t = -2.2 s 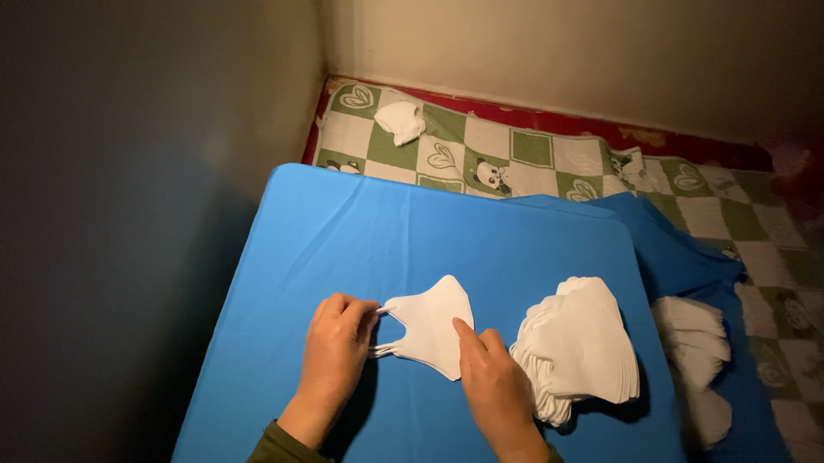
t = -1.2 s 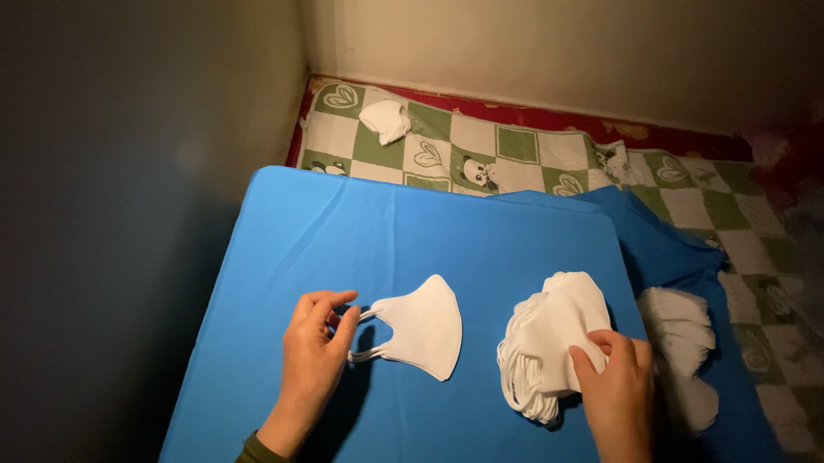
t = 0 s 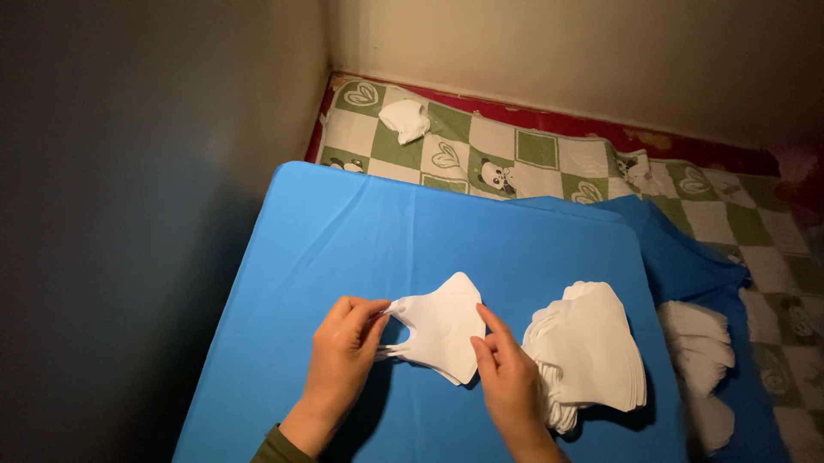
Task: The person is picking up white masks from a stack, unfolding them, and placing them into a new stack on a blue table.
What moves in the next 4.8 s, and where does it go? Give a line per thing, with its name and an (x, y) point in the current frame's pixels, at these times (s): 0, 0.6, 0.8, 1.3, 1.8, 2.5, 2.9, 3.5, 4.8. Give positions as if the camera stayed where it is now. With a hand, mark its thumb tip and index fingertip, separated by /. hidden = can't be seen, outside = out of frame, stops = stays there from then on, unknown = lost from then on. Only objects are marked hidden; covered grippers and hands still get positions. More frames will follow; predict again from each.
white face mask: (444, 327) (441, 328) (445, 329) (462, 325) (462, 325) (462, 325) hidden hidden hidden
white face mask: (591, 345) (591, 345) (591, 345) (600, 346) (595, 348) (498, 355) (454, 332) stops
left hand: (385, 321)/(388, 306) (380, 321)/(382, 308) (388, 325)/(384, 304) (390, 315)/(383, 300) (383, 313)/(382, 298) (435, 385)/(425, 294) (386, 317)/(390, 304) (386, 327)/(387, 311) (388, 316)/(383, 300)
right hand: (474, 346)/(482, 309) (474, 348)/(470, 317) (477, 358)/(479, 325) (607, 374)/(631, 354) (602, 373)/(629, 352) (545, 393)/(545, 372) (487, 355)/(503, 311) (472, 355)/(475, 322) (599, 373)/(630, 350)

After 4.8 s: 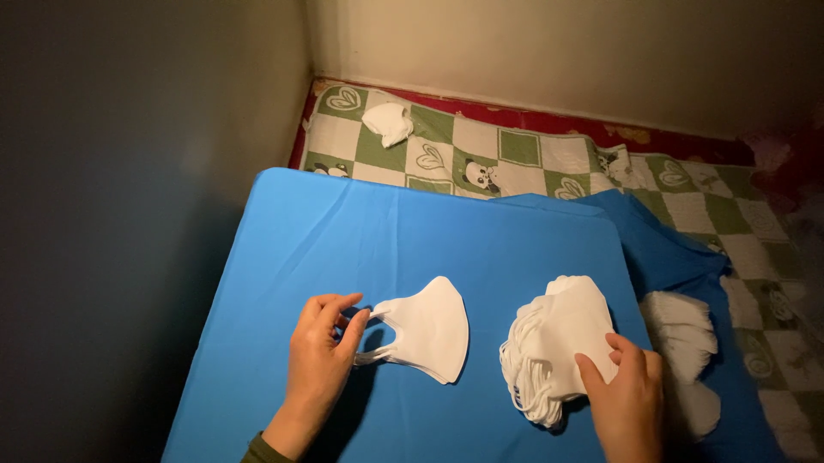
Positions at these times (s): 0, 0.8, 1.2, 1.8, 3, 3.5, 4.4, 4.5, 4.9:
white face mask: (572, 336) (568, 335) (514, 366) (419, 336) (415, 334) (415, 334) (415, 334) (415, 334) hidden
white face mask: hidden hidden (569, 334) (569, 334) (569, 334) (574, 341) (469, 361) (450, 338) (425, 324)
left hand: (367, 318)/(362, 302) (368, 321)/(361, 301) (407, 379)/(401, 311) (366, 326)/(367, 303) (369, 333)/(365, 310) (372, 330)/(365, 310) (400, 383)/(405, 317) (392, 360)/(399, 315) (368, 327)/(371, 309)
right hand: (581, 364)/(609, 340) (579, 367)/(605, 343) (542, 398)/(550, 357) (470, 350)/(472, 322) (480, 366)/(482, 330) (577, 366)/(610, 340) (503, 390)/(519, 336) (482, 370)/(506, 311) (455, 358)/(468, 312)

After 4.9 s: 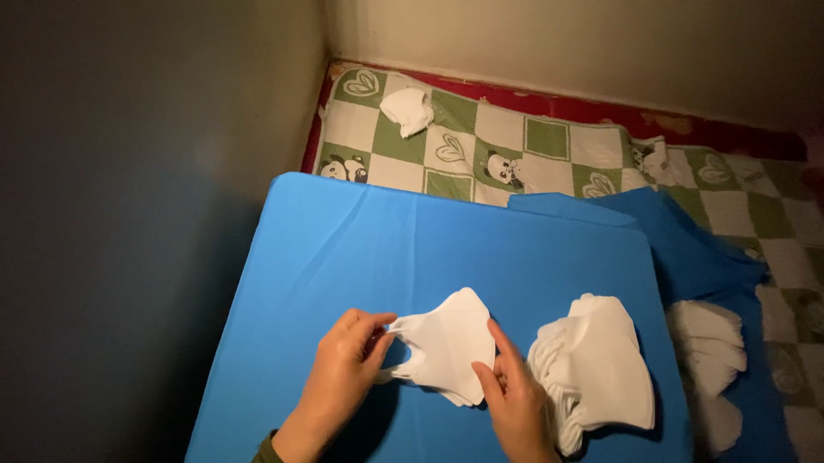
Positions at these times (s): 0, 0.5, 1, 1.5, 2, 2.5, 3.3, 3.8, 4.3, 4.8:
white face mask: (608, 364) (608, 364) (608, 364) (612, 362) (607, 361) (588, 375) (456, 353) stops
right hand: (477, 372)/(492, 325) (474, 376)/(485, 336) (476, 381)/(484, 341) (615, 398)/(654, 371) (606, 401)/(650, 372) (619, 423)/(623, 411) (487, 382)/(503, 337) (476, 383)/(478, 348) (482, 395)/(484, 356) (616, 397)/(649, 373)

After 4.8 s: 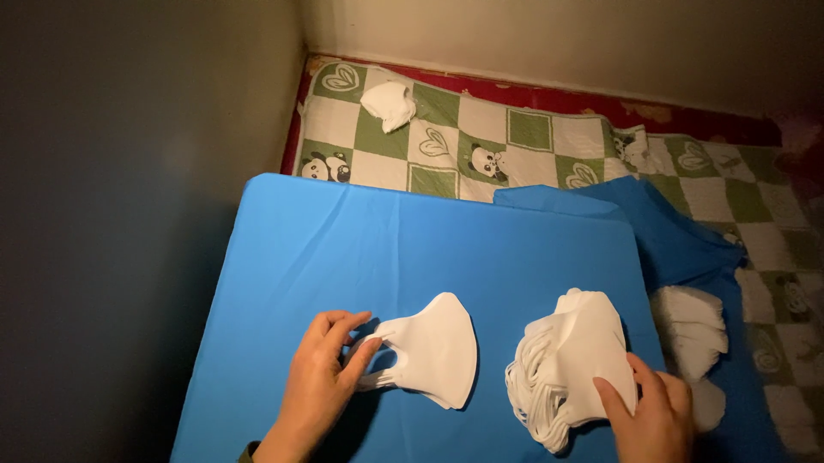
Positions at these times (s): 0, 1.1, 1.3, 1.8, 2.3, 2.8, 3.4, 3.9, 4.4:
white face mask: (592, 356) (586, 366) (547, 397) (442, 356) (432, 351) (431, 351) (438, 352) stops
left hand: (378, 345)/(369, 321) (379, 349)/(374, 322) (399, 390)/(399, 324) (375, 348)/(379, 329) (375, 355)/(377, 329) (371, 352)/(374, 330) (365, 333)/(365, 318) (366, 334)/(365, 319) (370, 340)/(368, 321)
right hand: (601, 388)/(632, 364) (617, 407)/(628, 391) (591, 412)/(600, 383) (478, 376)/(493, 329) (465, 370)/(468, 334) (465, 373)/(461, 343) (604, 394)/(641, 369) (596, 393)/(629, 371) (604, 394)/(626, 387)

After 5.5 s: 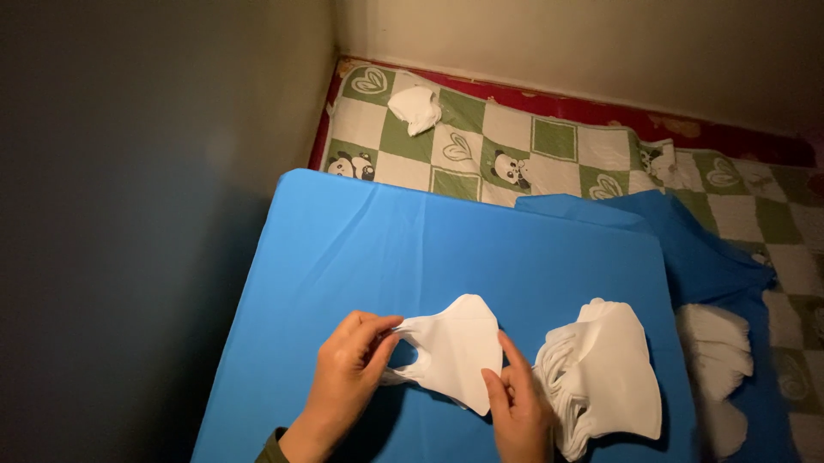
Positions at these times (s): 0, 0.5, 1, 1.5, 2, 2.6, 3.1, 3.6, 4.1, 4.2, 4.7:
white face mask: (617, 369) (617, 369) (617, 369) (617, 369) (618, 371) (608, 383) (571, 403) (471, 361) (454, 352) (454, 352) (460, 346)
left hand: (396, 341)/(401, 323) (392, 347)/(396, 327) (393, 347)/(394, 327) (397, 338)/(390, 318) (391, 332)/(388, 319) (401, 342)/(397, 321) (419, 388)/(426, 339) (397, 348)/(402, 333) (393, 354)/(394, 333) (388, 353)/(392, 334) (399, 348)/(389, 318)
right hand: (486, 379)/(503, 338) (480, 379)/(487, 348) (485, 383)/(490, 351) (616, 408)/(654, 384) (615, 409)/(654, 386) (617, 411)/(647, 399) (595, 434)/(621, 394) (502, 390)/(521, 333) (481, 374)/(488, 337) (480, 375)/(484, 345) (498, 387)/(500, 354)

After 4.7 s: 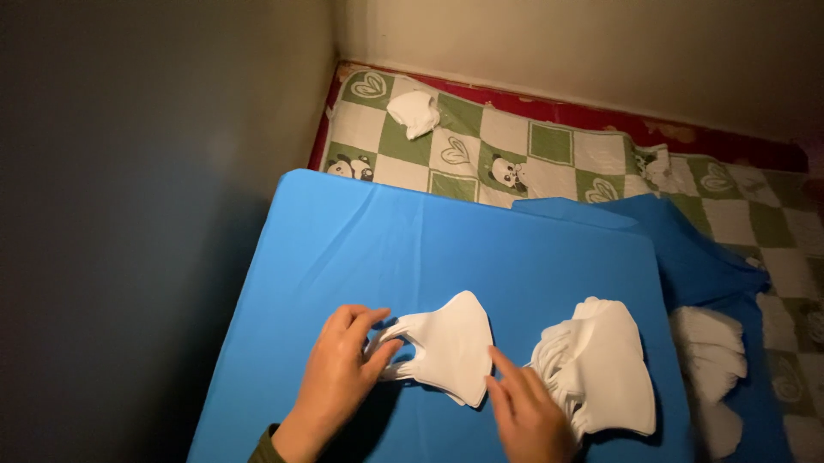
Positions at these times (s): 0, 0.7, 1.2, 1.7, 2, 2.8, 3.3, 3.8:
white face mask: (612, 367) (614, 363) (610, 362) (597, 389) (517, 403) (451, 342) stops
left hand: (396, 347)/(386, 317) (410, 427)/(412, 424) (411, 425)/(414, 422) (458, 442)/(450, 409) (459, 432)/(453, 375) (390, 343)/(389, 322) (394, 350)/(389, 322) (382, 338)/(383, 324)
right hand: (494, 386)/(496, 353) (610, 402)/(648, 379) (604, 401)/(647, 378) (615, 433)/(609, 411) (541, 432)/(538, 396) (471, 370)/(482, 331) (471, 372)/(478, 335) (482, 379)/(477, 333)

